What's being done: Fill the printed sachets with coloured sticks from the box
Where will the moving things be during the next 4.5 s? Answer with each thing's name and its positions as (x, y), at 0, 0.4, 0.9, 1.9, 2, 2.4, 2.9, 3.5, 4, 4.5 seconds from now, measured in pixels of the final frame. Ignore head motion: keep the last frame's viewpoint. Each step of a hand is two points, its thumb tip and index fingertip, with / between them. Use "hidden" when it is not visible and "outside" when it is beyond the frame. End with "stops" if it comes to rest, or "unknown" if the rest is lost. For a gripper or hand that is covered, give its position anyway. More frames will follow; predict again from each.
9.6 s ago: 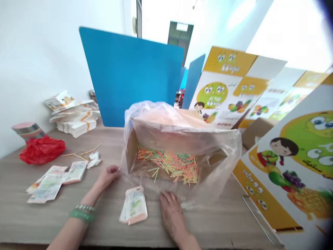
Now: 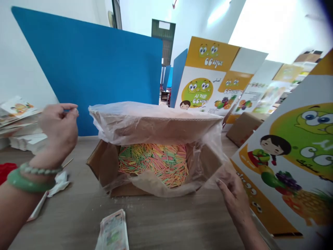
clear plastic liner bag: (155, 119) (157, 122) (158, 123) (156, 123) (156, 126) (156, 123) stops
small stack of printed sachets: (113, 232) (113, 232) (113, 232) (113, 232) (113, 232) (113, 239) (112, 244) outside stops
printed sachet: hidden hidden hidden hidden hidden hidden hidden (101, 239) (104, 240) outside
left hand: (73, 109)/(77, 109) (141, 188)/(146, 170) unknown
right hand: (219, 179)/(224, 171) (175, 198)/(171, 184) (166, 221)/(162, 222) (150, 229)/(144, 223) (150, 231)/(143, 226) (131, 241)/(133, 243) (128, 231)/(126, 234) (155, 180)/(154, 176) (163, 162)/(162, 159) unknown

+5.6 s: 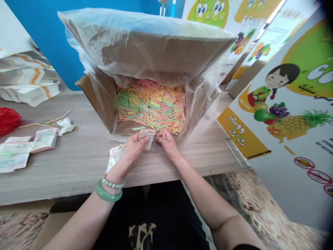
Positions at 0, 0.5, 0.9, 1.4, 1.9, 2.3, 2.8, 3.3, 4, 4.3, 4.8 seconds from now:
printed sachet: (147, 139) (141, 154) (141, 150) (143, 151) (139, 151) (131, 150) (110, 155) (98, 154) (84, 153) stops
bunch of pink sticks: (159, 137) (157, 140) (153, 137) (143, 141) (141, 147) hidden hidden hidden hidden hidden hidden
left hand: (153, 138)/(154, 136) (146, 151)/(145, 151) (144, 153)/(139, 158) (145, 156)/(143, 159) (145, 154)/(143, 158) (131, 143)/(138, 142) (105, 147)/(110, 146) (93, 148)/(91, 143) (144, 149)/(146, 152) (145, 146)/(148, 148) (151, 145)/(155, 142)
right hand: (156, 137)/(158, 137) (157, 137)/(157, 138) (152, 125)/(153, 127) (146, 130)/(147, 133) (140, 139)/(141, 144) (137, 140)/(134, 134) (127, 148)/(122, 151) (140, 129)/(136, 128) (156, 154)/(156, 155) (165, 151)/(161, 151) (166, 134)/(165, 134)

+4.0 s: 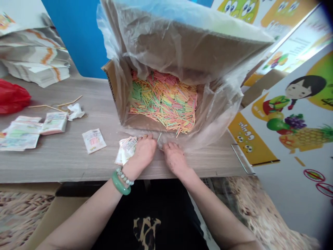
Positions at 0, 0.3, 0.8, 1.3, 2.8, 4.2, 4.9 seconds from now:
printed sachet: hidden hidden hidden hidden hidden (140, 141) (148, 141)
left hand: (154, 144)/(155, 147) (155, 141)/(157, 143) (162, 140)/(165, 138) (171, 147)/(173, 148) (129, 146)/(119, 147) (146, 138)/(144, 141) (152, 144)/(147, 149)
right hand: (165, 150)/(164, 151) (174, 148)/(170, 147) (177, 131)/(175, 131) (184, 122)/(181, 121) (161, 135)/(159, 132) (160, 139)/(159, 140) (157, 117)/(156, 122)

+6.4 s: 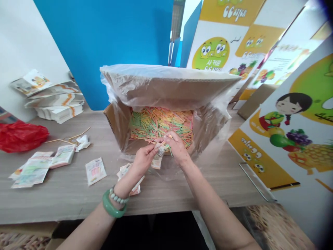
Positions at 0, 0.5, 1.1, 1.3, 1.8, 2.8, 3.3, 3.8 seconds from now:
printed sachet: (158, 157) (161, 159) (159, 150) (159, 139) (153, 144) (115, 161) (93, 171) (93, 171)
left hand: (162, 149)/(161, 154) (165, 150)/(164, 155) (162, 140)/(163, 145) (161, 132)/(162, 132) (159, 140)/(159, 140) (107, 165)/(109, 162) (131, 173)/(135, 173) (136, 169)/(141, 170)
right hand: (164, 136)/(165, 140) (164, 138)/(166, 141) (159, 135)/(155, 135) (166, 129)/(165, 124) (156, 147)/(158, 148) (168, 145)/(168, 143) (164, 136)/(162, 134) (157, 139)/(155, 139)

